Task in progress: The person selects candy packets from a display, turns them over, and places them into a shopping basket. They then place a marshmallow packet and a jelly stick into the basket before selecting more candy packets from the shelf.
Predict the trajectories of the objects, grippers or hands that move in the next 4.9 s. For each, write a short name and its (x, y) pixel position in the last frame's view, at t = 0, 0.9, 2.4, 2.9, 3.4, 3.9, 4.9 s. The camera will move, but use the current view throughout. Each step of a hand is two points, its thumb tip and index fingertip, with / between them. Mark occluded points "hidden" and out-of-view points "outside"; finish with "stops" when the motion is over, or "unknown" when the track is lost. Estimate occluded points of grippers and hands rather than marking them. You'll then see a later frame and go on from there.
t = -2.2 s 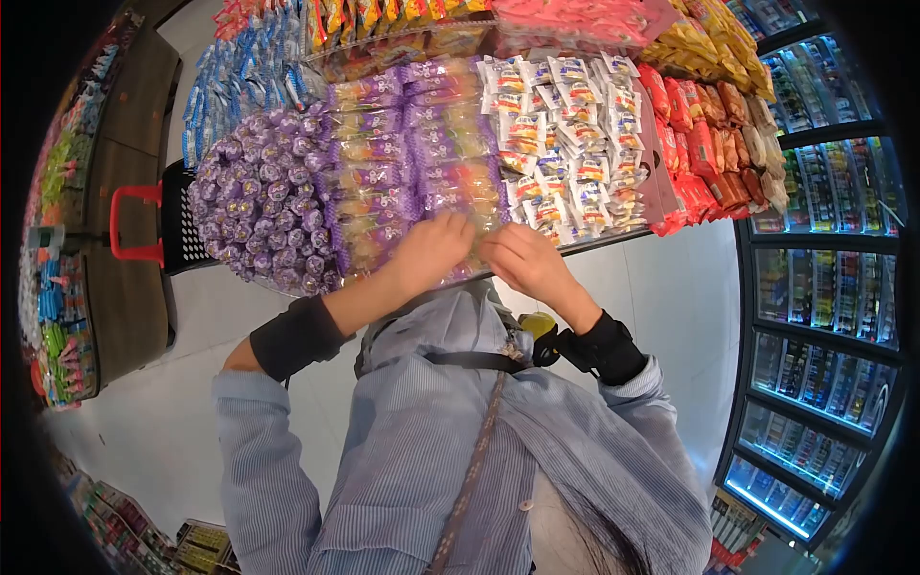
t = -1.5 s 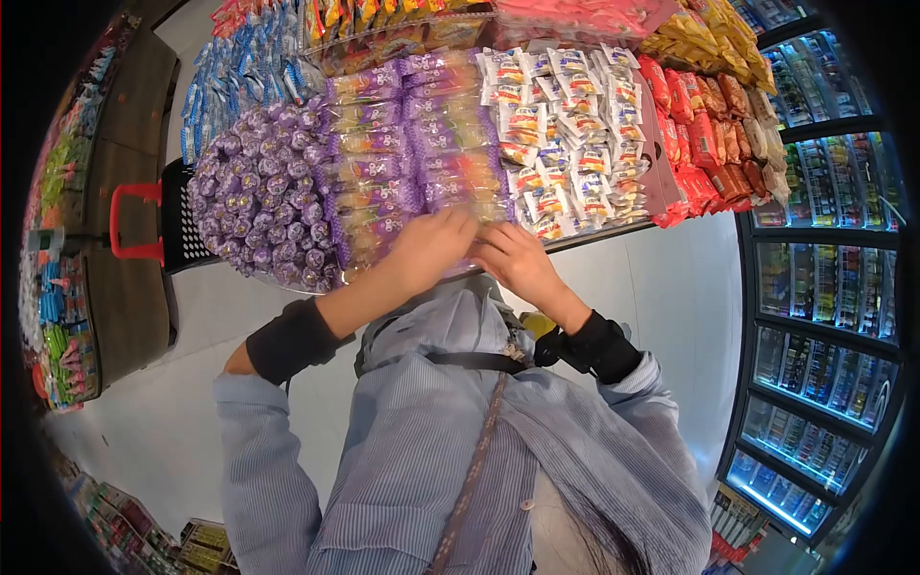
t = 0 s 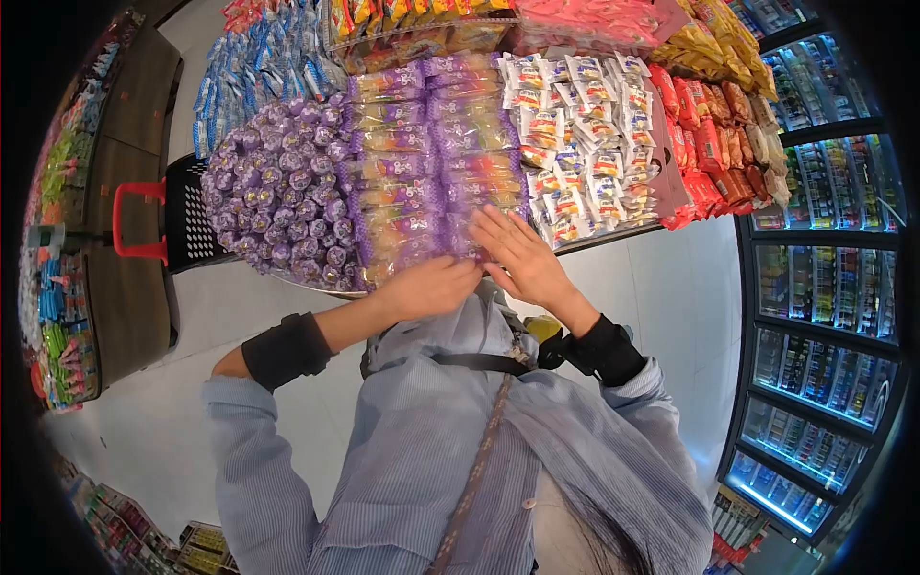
left hand: (454, 292)/(472, 276) (412, 248)/(401, 195) (208, 424)/(193, 413) (159, 411)/(151, 401) (129, 362)/(125, 353) (123, 285)/(122, 276) (183, 227)/(187, 229)
right hand: (491, 265)/(477, 226) (514, 254)/(512, 213) (298, 400)/(289, 384) (219, 372)/(216, 359) (186, 295)/(187, 284) (177, 239)/(180, 231) (232, 224)/(235, 223)

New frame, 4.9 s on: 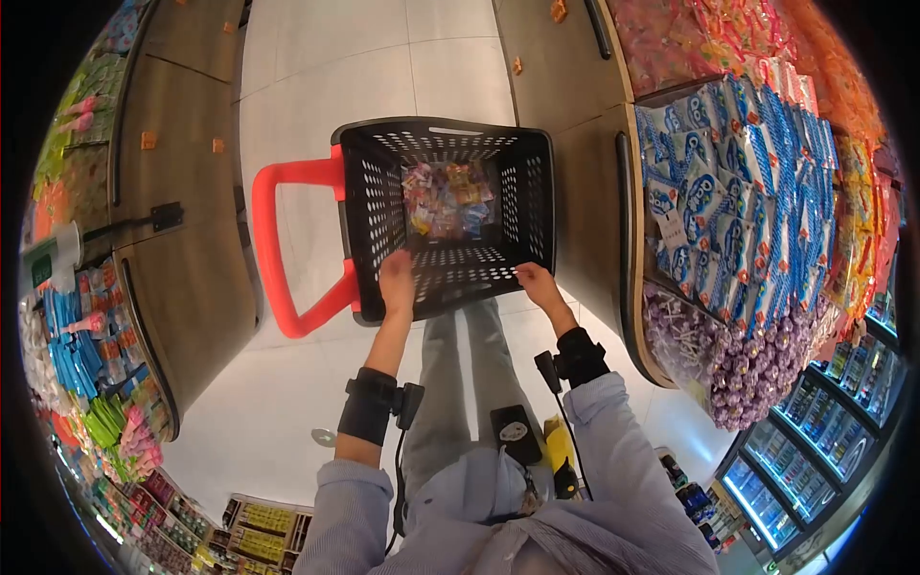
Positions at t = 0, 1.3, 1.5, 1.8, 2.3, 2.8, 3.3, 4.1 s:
yellow candy packet with red edges: hidden hidden hidden hidden hidden (451, 192) (445, 188) (547, 309)
left hand: (404, 256)/(403, 254) (440, 209)/(436, 205) (441, 197)/(436, 192) (444, 191)/(438, 189) (453, 183)/(442, 182) (458, 192)/(451, 194) (448, 195)/(439, 201) (521, 326)/(517, 309)
right hand: (519, 272)/(517, 268) (506, 236)/(503, 234) (498, 225)/(495, 226) (488, 211)/(482, 213) (477, 213)/(473, 216) (480, 218)/(477, 220) (506, 201)/(499, 201) (591, 315)/(582, 293)

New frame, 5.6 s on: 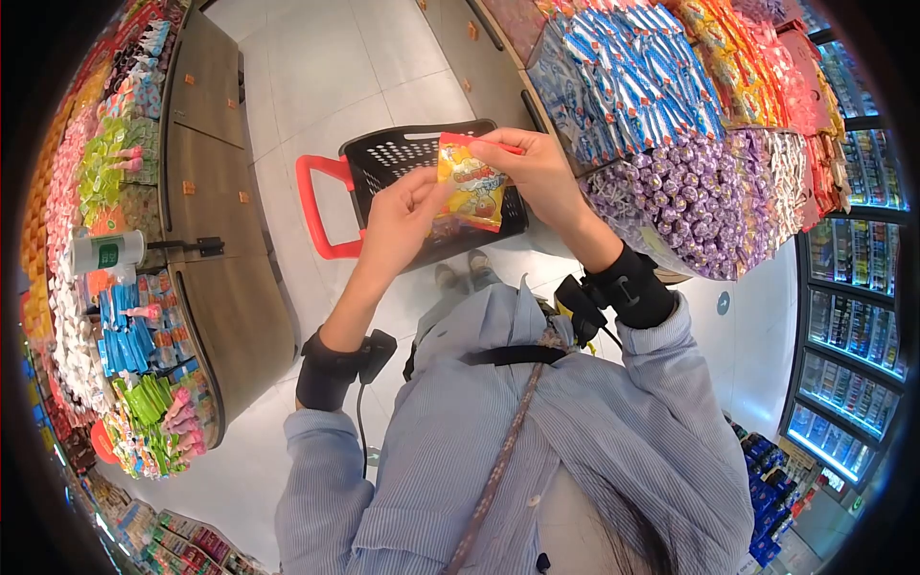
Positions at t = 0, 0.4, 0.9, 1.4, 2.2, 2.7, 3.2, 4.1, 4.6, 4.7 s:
yellow candy packet with red edges: (470, 184) (464, 184) (498, 207) (627, 279) (732, 321) (791, 261) (825, 191) (796, 112) (781, 108) (787, 111)
left hand: (448, 186)/(455, 177) (443, 191)/(449, 178) (489, 231)/(489, 202) (614, 294)/(616, 268) (724, 333)/(727, 309) (793, 261)/(794, 245) (811, 160)/(814, 144) (788, 119)/(785, 103) stops
right hand: (479, 148)/(471, 154) (472, 147)/(466, 156) (510, 181)/(506, 186) (646, 263)/(636, 257) (739, 325)/(740, 304) (788, 270)/(791, 245) (830, 202)/(830, 192) (800, 120)/(807, 112) (779, 109)/(780, 97) (792, 110)/(791, 100)

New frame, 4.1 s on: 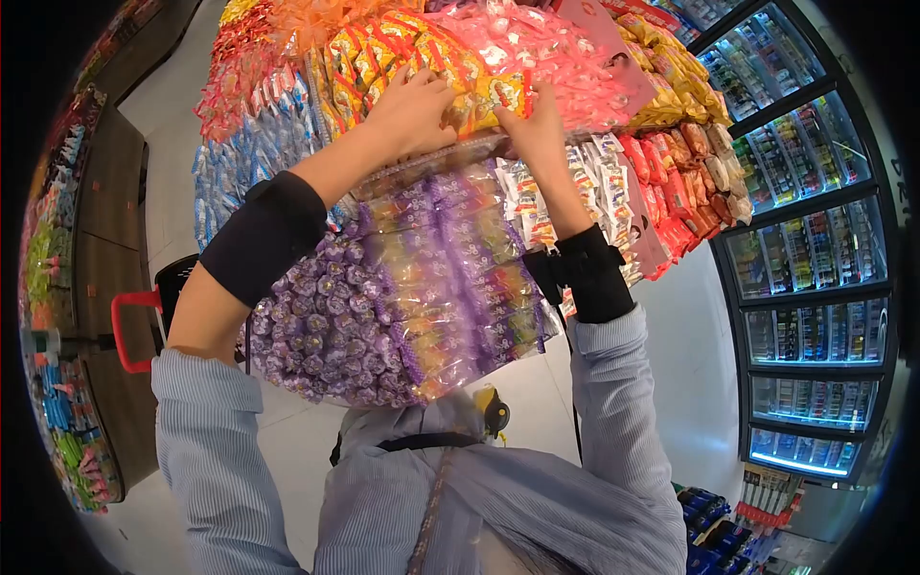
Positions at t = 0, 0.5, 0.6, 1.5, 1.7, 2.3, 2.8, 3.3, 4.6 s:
yellow candy packet with red edges: (493, 101) (464, 111) (470, 110) (484, 106) (485, 109) hidden hidden hidden hidden
left hand: (449, 126)/(445, 101) (450, 125)/(445, 95) (451, 126)/(446, 95) (478, 127)/(463, 78) (479, 131)/(465, 88) (451, 115)/(438, 67) (185, 282)/(172, 255) (207, 324)/(198, 304) (179, 434)/(179, 430)
right hand: (502, 110)/(528, 87) (454, 117)/(462, 95) (475, 103)/(481, 86) (506, 93)/(499, 77) (502, 104)/(498, 83) (533, 144)/(546, 119) (448, 263)/(456, 231) (413, 351)/(418, 329) (288, 429)/(290, 424)

